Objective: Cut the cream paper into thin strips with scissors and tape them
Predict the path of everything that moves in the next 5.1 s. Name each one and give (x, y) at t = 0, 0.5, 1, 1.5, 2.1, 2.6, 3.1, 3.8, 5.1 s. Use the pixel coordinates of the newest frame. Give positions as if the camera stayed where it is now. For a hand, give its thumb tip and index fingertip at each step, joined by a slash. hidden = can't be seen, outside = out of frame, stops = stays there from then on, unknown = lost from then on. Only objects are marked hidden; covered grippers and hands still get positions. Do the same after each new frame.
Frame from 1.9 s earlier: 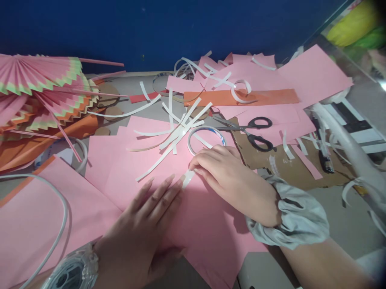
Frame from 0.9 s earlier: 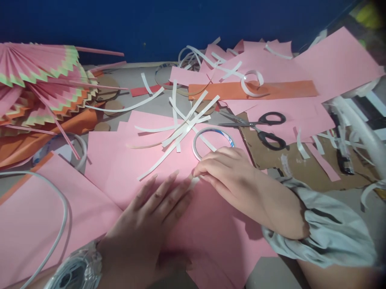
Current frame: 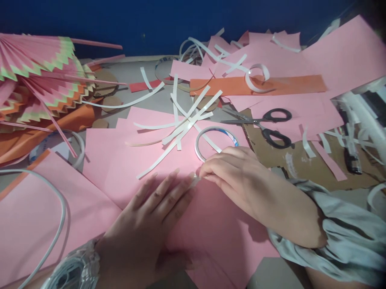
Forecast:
left hand: (191, 252)/(194, 192) (192, 252)/(194, 192) (191, 252)/(194, 192) (191, 251)/(193, 192) (193, 257)/(193, 192) (190, 254)/(193, 192) (192, 256)/(192, 191) (191, 259)/(194, 191) (190, 263)/(188, 199)
right hand: (214, 179)/(206, 182) (215, 178)/(208, 183) (216, 177)/(209, 184) (219, 179)/(210, 187) (201, 181)/(202, 185) (203, 183)/(202, 185) (204, 183)/(201, 189) (204, 178)/(205, 186) (206, 176)/(203, 183)

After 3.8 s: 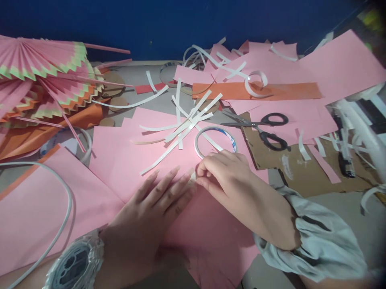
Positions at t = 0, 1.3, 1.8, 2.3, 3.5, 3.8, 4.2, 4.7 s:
left hand: (189, 253)/(194, 188) (189, 256)/(188, 196) (191, 258)/(192, 192) stops
right hand: (204, 176)/(205, 183) (206, 175)/(203, 181) (202, 170)/(206, 178) (204, 174)/(205, 180) (203, 169)/(200, 175) (209, 172)/(202, 177) (209, 176)/(206, 184) (213, 178)/(207, 187)

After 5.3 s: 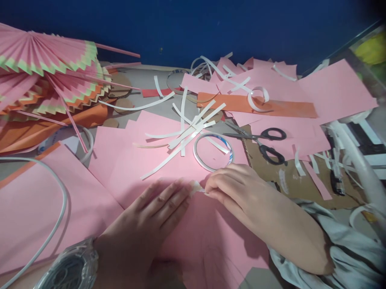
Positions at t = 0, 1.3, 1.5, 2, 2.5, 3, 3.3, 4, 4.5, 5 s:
cream paper strip: (195, 187) (196, 186) (196, 186) (196, 187) (194, 186) (193, 186) (196, 188) (192, 200) (174, 229) (182, 238)
right hand: (215, 189)/(208, 196) (210, 181)/(212, 192) (210, 182)/(210, 191) (210, 181)/(208, 188) (210, 176)/(210, 186) (204, 175)/(208, 181) (204, 175)/(207, 181) (210, 189)/(207, 184) (210, 191)/(213, 193) (216, 195)/(220, 196)

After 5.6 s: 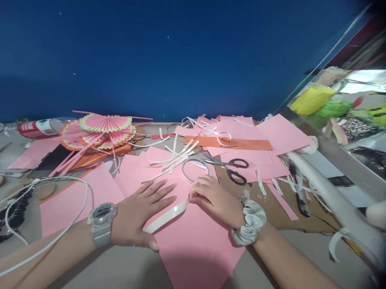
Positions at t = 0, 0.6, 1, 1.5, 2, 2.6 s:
cream paper strip: (162, 221) (187, 202) (189, 197) (188, 196) (188, 197) (166, 212)
left hand: (161, 251)/(177, 198) (194, 202)/(186, 215) (192, 193)/(193, 209) (191, 195)/(190, 209) (190, 197)/(190, 209) (187, 192)/(189, 207)
right hand: (188, 198)/(193, 202) (196, 185)/(197, 195) (193, 191)/(196, 196) (192, 189)/(196, 197) (191, 190)/(193, 195) (221, 165)/(215, 155)

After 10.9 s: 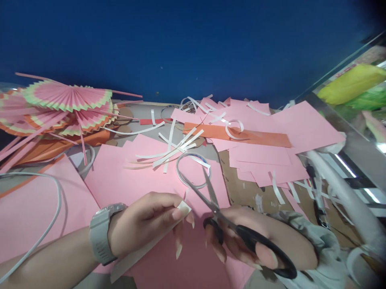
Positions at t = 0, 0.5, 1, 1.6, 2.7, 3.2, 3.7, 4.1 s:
cream paper strip: (151, 243) (140, 222) (138, 220) (135, 222) (186, 216) (179, 205) (180, 198) (179, 201)
thin white tape roll with blue core: (194, 171) (194, 171) (194, 171) (190, 164) (193, 190) (183, 180) (185, 184) (191, 190)
left hand: (187, 208)/(191, 227) (142, 173)/(156, 182) (141, 166)/(154, 172) (142, 165)/(156, 173) (186, 230)/(197, 232) (182, 214)/(195, 213) (180, 208)/(191, 216) (181, 210)/(190, 220)

